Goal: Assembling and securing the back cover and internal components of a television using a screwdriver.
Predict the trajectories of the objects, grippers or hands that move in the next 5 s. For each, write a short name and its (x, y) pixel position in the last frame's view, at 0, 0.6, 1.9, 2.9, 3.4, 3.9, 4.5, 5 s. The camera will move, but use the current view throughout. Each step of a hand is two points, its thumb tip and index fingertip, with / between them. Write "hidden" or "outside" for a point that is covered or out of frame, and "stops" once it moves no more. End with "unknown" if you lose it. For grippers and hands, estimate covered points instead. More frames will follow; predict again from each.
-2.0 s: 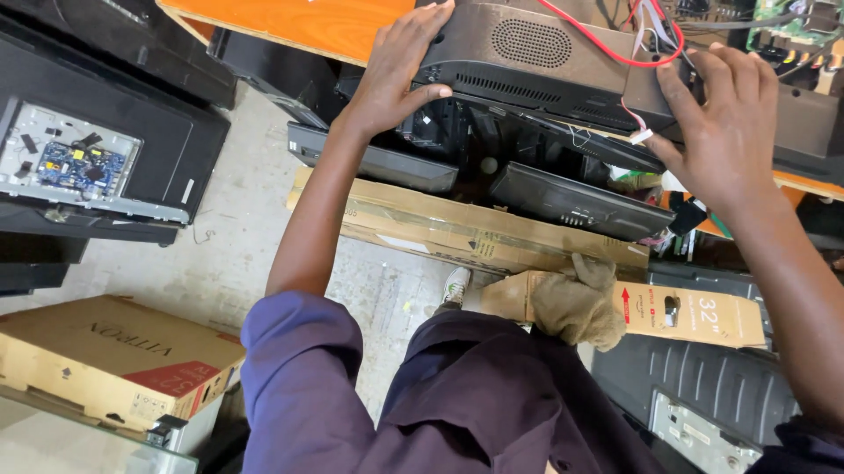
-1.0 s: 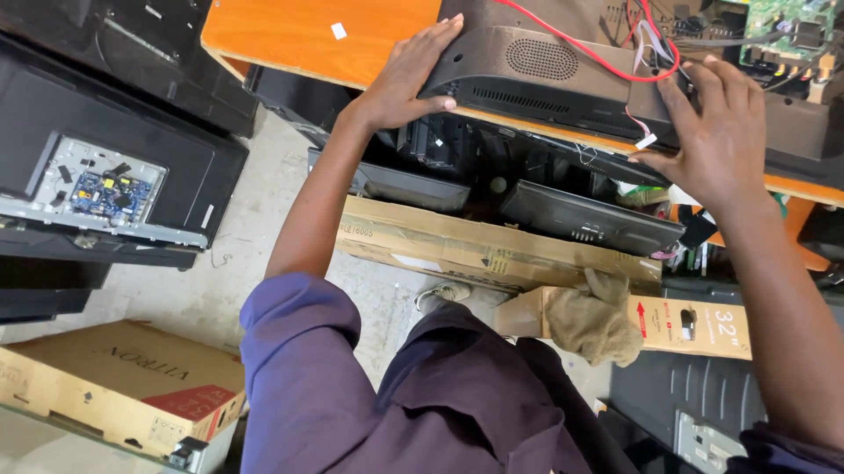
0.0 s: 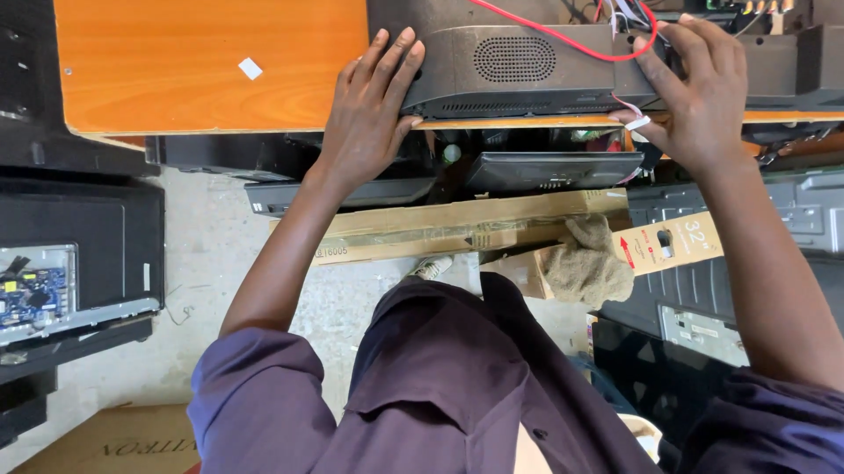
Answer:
long black TV speaker cover: (673, 68) (653, 69) (709, 66) (642, 88) (628, 76) (624, 79) (643, 72) (671, 67)
left hand: (425, 114)/(418, 50) (426, 118)/(407, 50) (463, 121)/(470, 63) (469, 114)/(470, 58) (473, 113)/(480, 53) (472, 114)/(478, 56) (473, 114)/(480, 57) (470, 114)/(478, 64)
right hand: (609, 116)/(638, 49) (479, 133)/(500, 89) (451, 122)/(477, 62) (625, 116)/(644, 69) unknown

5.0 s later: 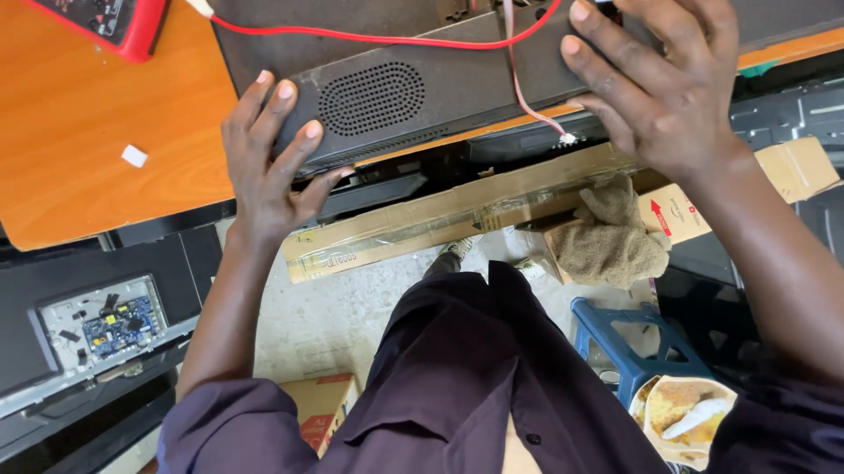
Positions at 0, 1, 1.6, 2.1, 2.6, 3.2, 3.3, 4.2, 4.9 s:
long black TV speaker cover: (580, 59) outside outside outside (547, 34) (591, 33) (584, 48) (532, 93) (468, 88)
left hand: (347, 168)/(315, 125) (332, 157)/(321, 134) (319, 168)/(311, 131) (292, 164)/(293, 136) (322, 163)/(312, 122) (326, 154)/(317, 125) (346, 165)/(319, 129) (362, 183)/(301, 125) (273, 202)/(235, 158)
right hand: (575, 104)/(561, 40) (509, 4)/outside outside outside outside (571, 113)/(605, 67) (578, 97)/(599, 63) (511, 151)/(557, 85) (520, 132)/(552, 77)

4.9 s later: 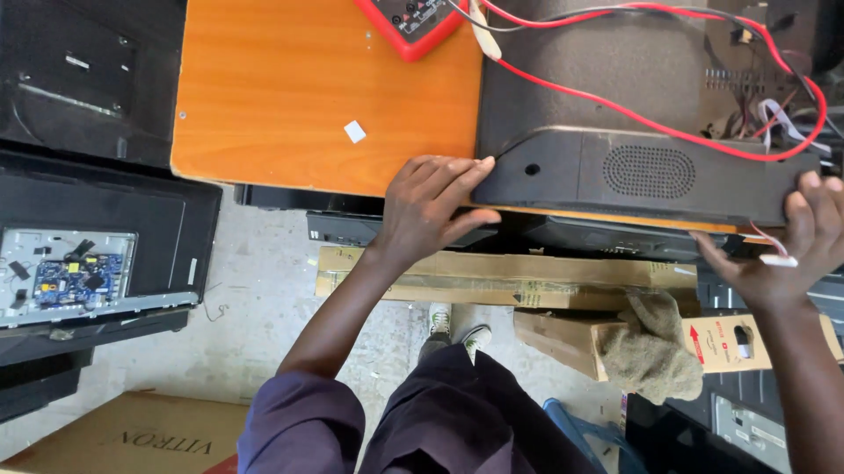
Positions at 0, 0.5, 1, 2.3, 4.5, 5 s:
long black TV speaker cover: (752, 182) (652, 124) (686, 241) outside (839, 191) (835, 195)
left hand: (501, 212)/(489, 162) (501, 171)/(500, 131) (511, 176)/(511, 144) (813, 365)/(808, 330) outside outside

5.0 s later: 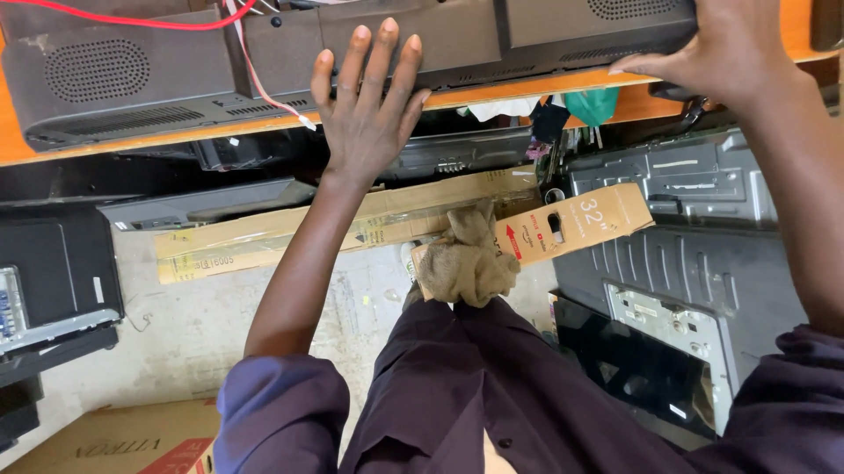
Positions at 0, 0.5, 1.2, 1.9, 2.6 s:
long black TV speaker cover: (363, 55) (371, 52) (429, 35) (430, 34) (416, 41)

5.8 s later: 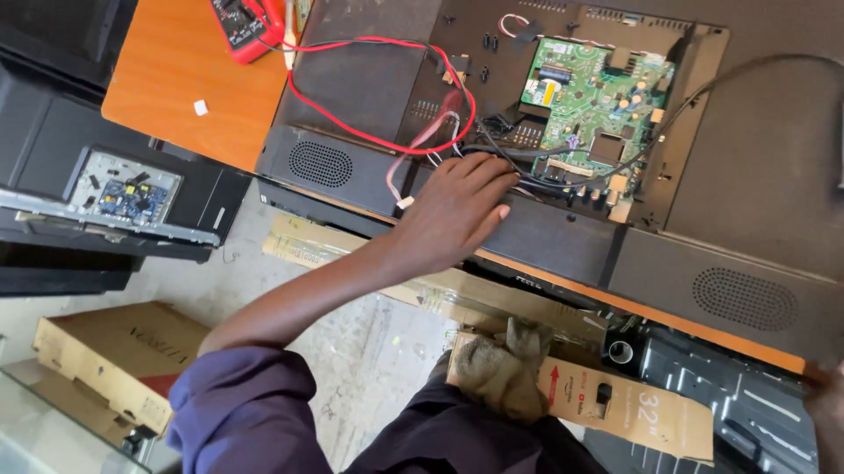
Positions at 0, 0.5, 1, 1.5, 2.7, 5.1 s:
long black TV speaker cover: (527, 234) (530, 237) (522, 230) (480, 258) (480, 229) (486, 228)
red test lead with white probe: (376, 140) (376, 140) (376, 140) (376, 140) (376, 140) (223, 154)
black test lead with grey probe: (567, 183) (567, 183) (567, 183) (535, 196) (493, 176) (178, 8)
pale ribbon cable with white connector: (409, 155) (416, 147) (424, 128) (426, 108) (382, 116) (207, 153)
left hand: (507, 213)/(518, 187) (511, 205)/(509, 199) (502, 190)/(499, 190) (487, 177)/(474, 174) (461, 168)/(462, 165) (108, 4)/(269, 68)
right hand: (816, 359)/(822, 322) (828, 373)/outside outside (541, 315)/(569, 278) (473, 264)/(495, 191) (388, 14)/outside

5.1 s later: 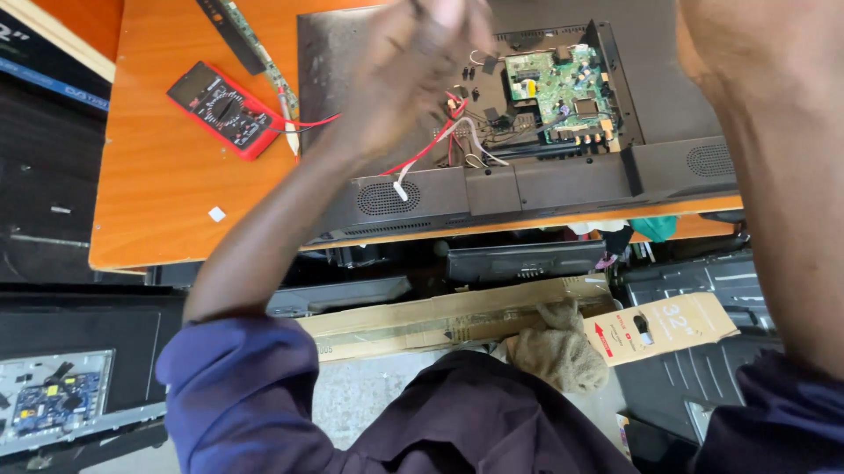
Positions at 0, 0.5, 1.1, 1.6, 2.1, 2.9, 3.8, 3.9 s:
red test lead with white probe: (396, 165) (297, 129) (272, 58) stops
black test lead with grey probe: (429, 26) (127, 69) (188, 129) (212, 174) stops
pale ribbon cable with white connector: (451, 129) (447, 133) (556, 98) (564, 75) (591, 97) (577, 102) (574, 117) (575, 116)
left hand: (450, 8)/(487, 52) (45, 53)/(66, 66) (258, 139)/(159, 87) (579, 82)/(576, 72) (561, 107)/(552, 129) (574, 106)/(564, 111) (565, 108)/(570, 110) (565, 108)/(570, 110)
right hand: outside (470, 143)/(453, 110) (558, 60)/(553, 47) (544, 108)/(539, 131) (607, 92)/(587, 66) (599, 116)/(581, 98) (589, 133)/(590, 122) (588, 130)/(588, 123)

